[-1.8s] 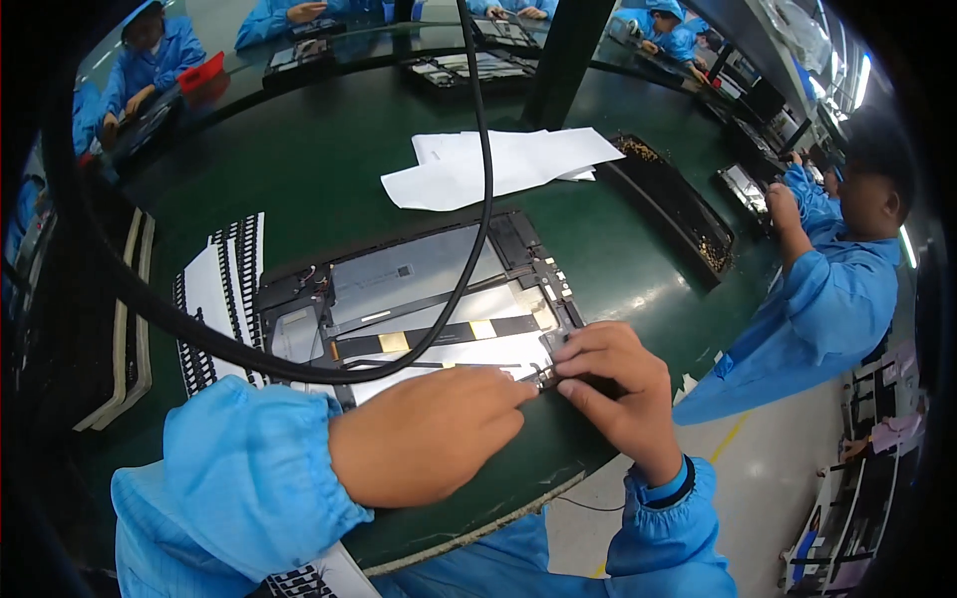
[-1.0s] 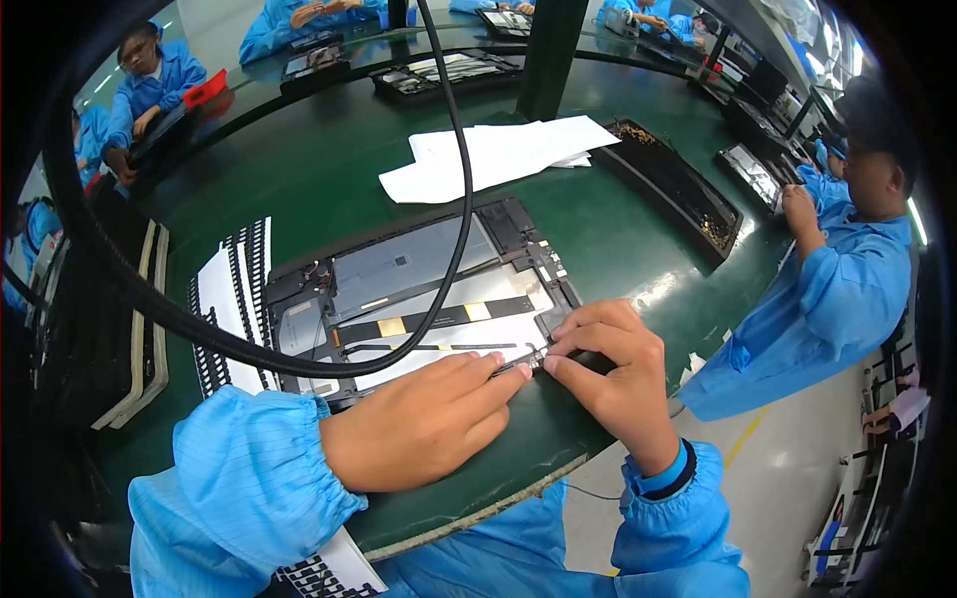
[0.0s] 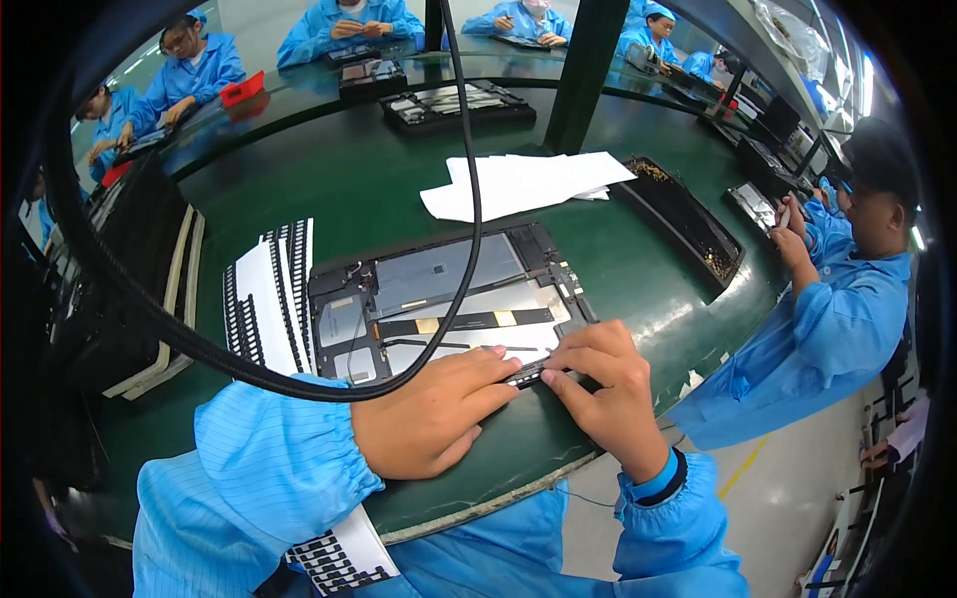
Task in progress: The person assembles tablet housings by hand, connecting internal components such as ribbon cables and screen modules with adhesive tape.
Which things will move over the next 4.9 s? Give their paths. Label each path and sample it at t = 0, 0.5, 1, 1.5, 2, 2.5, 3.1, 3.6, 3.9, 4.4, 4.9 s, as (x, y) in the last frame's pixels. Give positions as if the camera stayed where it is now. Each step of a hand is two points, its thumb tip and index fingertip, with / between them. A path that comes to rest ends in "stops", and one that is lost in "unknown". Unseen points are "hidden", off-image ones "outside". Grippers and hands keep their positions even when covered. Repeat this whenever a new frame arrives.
black tablet housing with silver interior: (446, 311) (446, 311) (473, 333) (396, 174) (121, 179) (83, 251) (96, 255) (78, 264) stops
black tablet housing with silver interior: (456, 103) (456, 103) (456, 103) (456, 103) (456, 103) (456, 103) (456, 103) (456, 103) (321, 116) (292, 136) (280, 83)
left hand: (471, 428)/(518, 390) (481, 416)/(530, 372) (441, 291)/(410, 282) (309, 155)/(301, 133) (77, 220)/(77, 200) (57, 287)/(60, 259) (76, 298)/(77, 271) (227, 369)/(227, 341) (311, 190)/(300, 171) (277, 174)/(247, 180) (238, 142)/(217, 131)
right hand: (556, 375)/(558, 370) (570, 411)/(573, 385) (464, 471)/(532, 393) (546, 329)/(561, 178) (187, 178)/(194, 127) (100, 236)/(128, 195) (107, 253)/(144, 199) (421, 147)/(426, 137) (376, 162)/(373, 139) (356, 146)/(363, 135) (385, 78)/(416, 77)

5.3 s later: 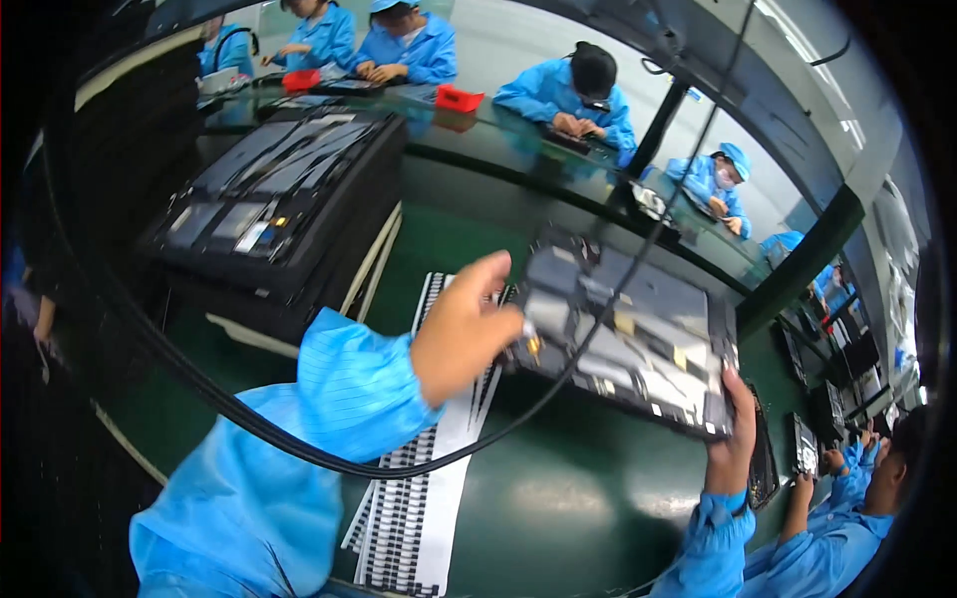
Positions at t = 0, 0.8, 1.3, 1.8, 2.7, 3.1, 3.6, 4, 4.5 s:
black tablet housing with silver interior: (628, 332) (560, 442) stops
left hand: (516, 320)/(510, 265) (426, 421)/(443, 378) (425, 417)/(443, 375) (478, 537)/(511, 524) (488, 523)/(519, 506) (498, 535)/(527, 526) (496, 533)/(525, 527) (496, 538)/(522, 533) (474, 513)/(513, 503)
right hand: (731, 371)/(713, 356) (472, 342)/(478, 343) (454, 320)/(458, 324) (640, 512)/(638, 515) (563, 527)/(573, 526) (563, 530)/(572, 523) (560, 538)/(568, 519) (568, 537)/(576, 523) (582, 521)/(581, 508)

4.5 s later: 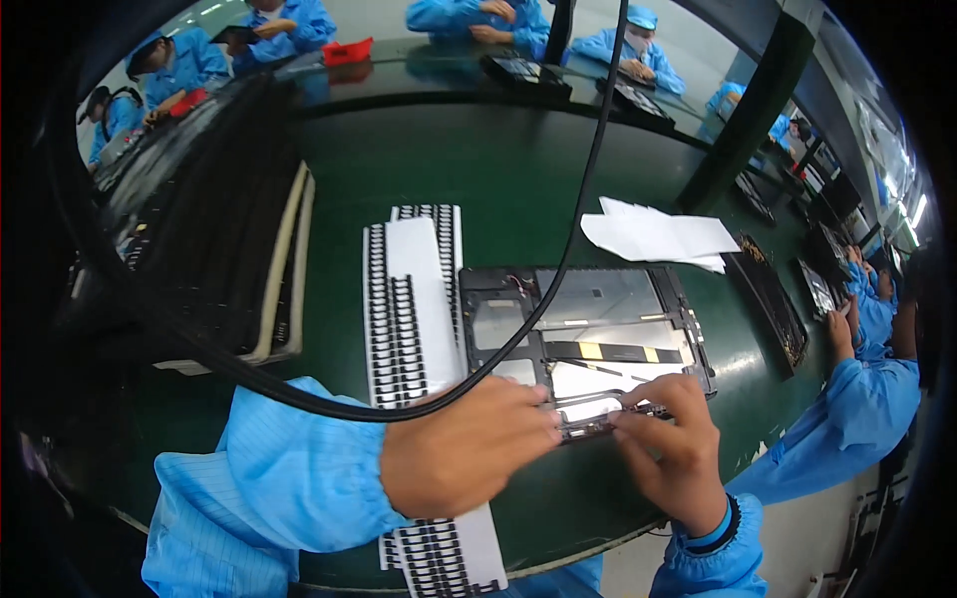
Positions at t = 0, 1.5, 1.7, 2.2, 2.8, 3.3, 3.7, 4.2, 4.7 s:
left hand: (504, 461)/(543, 437) (449, 526)/(487, 498) (580, 503)/(611, 478) (612, 466)/(634, 449) (630, 462)/(651, 441) (633, 463)/(648, 444) (669, 467)/(678, 435) (627, 469)/(638, 452) (612, 464)/(622, 451)
right hand: (627, 433)/(622, 419) (755, 396)/(751, 402) (733, 414)/(731, 410) (691, 430)/(691, 425) (691, 431)/(693, 426) (691, 438)/(695, 422) (684, 438)/(692, 421) (686, 440)/(696, 422) (676, 439)/(684, 423)

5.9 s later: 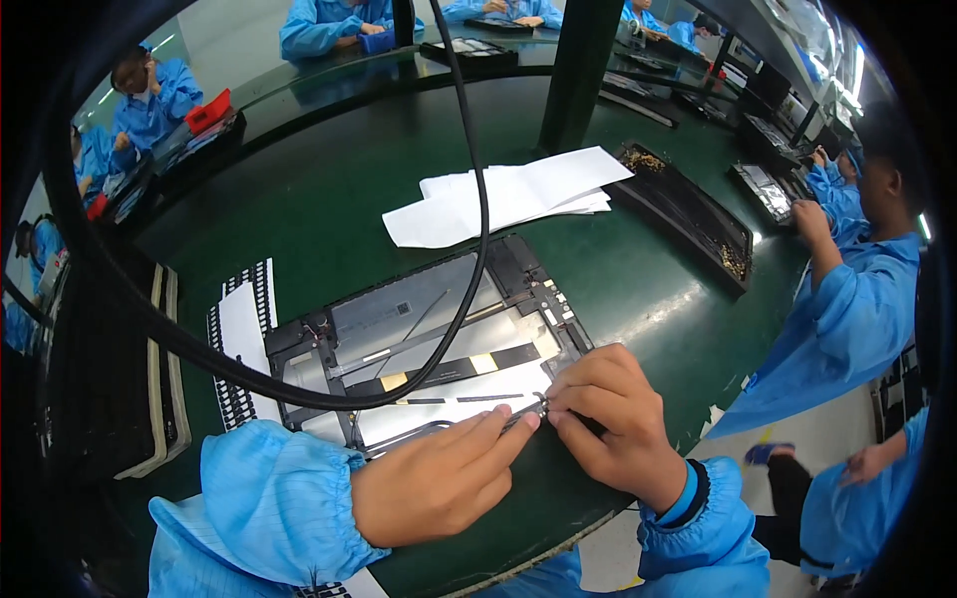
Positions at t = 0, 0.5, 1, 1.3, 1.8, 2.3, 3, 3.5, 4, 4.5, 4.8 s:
black tablet housing with silver interior: (431, 351) (431, 351) (431, 351) (431, 351) (425, 364) (437, 338) (307, 169) (48, 291) (67, 322) (70, 329) (69, 331)
left hand: (480, 484)/(490, 464) outside outside (364, 556)/(381, 541) (404, 531)/(420, 495) (392, 320)/(367, 289) (188, 133)/(211, 170) unknown
right hand: (560, 414)/(561, 408) outside unknown

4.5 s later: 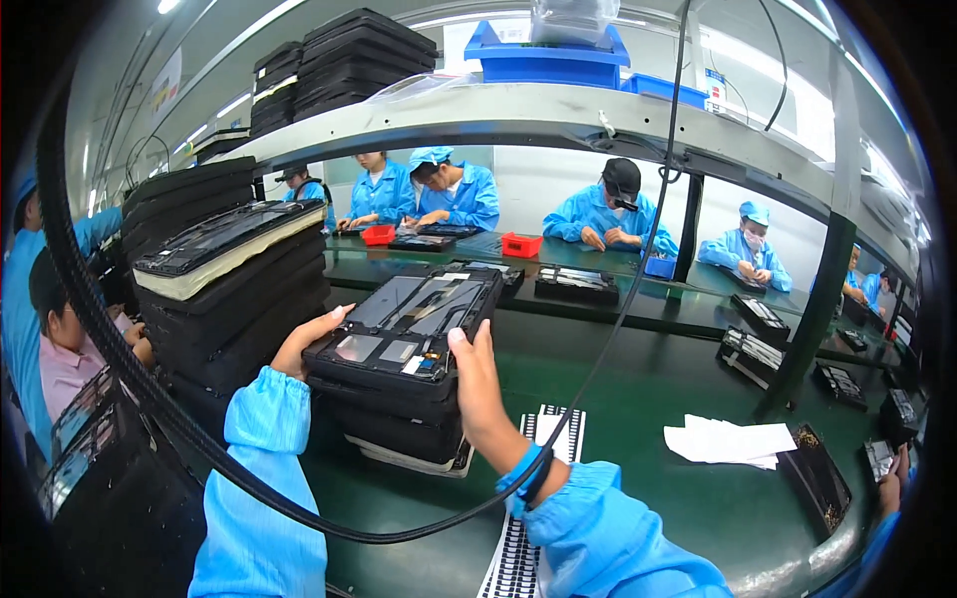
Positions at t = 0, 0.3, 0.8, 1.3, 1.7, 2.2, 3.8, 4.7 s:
black tablet housing with silver interior: (407, 321) (404, 321) (411, 316) (444, 276) (459, 263) (458, 256) (439, 250) (439, 250)
black tablet housing with silver interior: (752, 351) (752, 351) (752, 351) (752, 351) (752, 351) (752, 351) (752, 351) (683, 346)
stack of black and white foam trays: (404, 411) (404, 411) (411, 383) (453, 343) (467, 329) (466, 318) (376, 300) (376, 300)
white sheet of black adhesive tape pieces: (526, 523) (526, 523) (526, 523) (526, 523) (526, 523) (526, 523) (496, 518) (503, 490)
left hand: (334, 309)/(355, 310) (311, 308)/(338, 308) (371, 450)/(367, 425) (368, 347)/(383, 339) (388, 324)/(402, 322) (379, 323)/(390, 327) (494, 515)/(514, 501) (559, 504)/(578, 484)
right hand: (455, 331)/(476, 322) (459, 330)/(482, 323) (449, 457)/(464, 410) (448, 451)/(459, 415) (449, 448)/(454, 423) (529, 381)/(550, 354) outside (682, 386)/(703, 361)

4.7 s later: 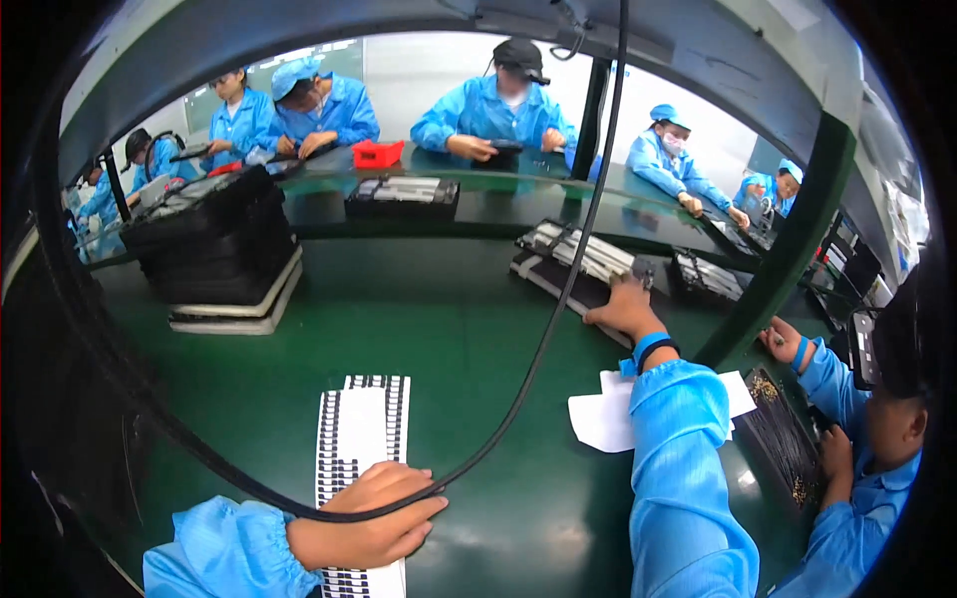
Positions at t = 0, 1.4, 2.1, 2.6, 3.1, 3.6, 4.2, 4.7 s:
black tablet housing with silver interior: (583, 254) (541, 282) (522, 418) (592, 542) (560, 578) stops
white sheet of black adhesive tape pieces: (360, 501) (388, 566) (388, 566) (392, 539) (382, 557) (384, 561) (379, 554) (379, 554)
left hand: (424, 529)/(442, 504) (492, 273)/(442, 243) (382, 447)/(348, 391) (375, 594)/(370, 537) outside outside outside outside
right hand: (585, 318)/(611, 284) (636, 280)/(635, 283) (691, 452)/(673, 412) (700, 556)/(703, 510) outside outside outside outside

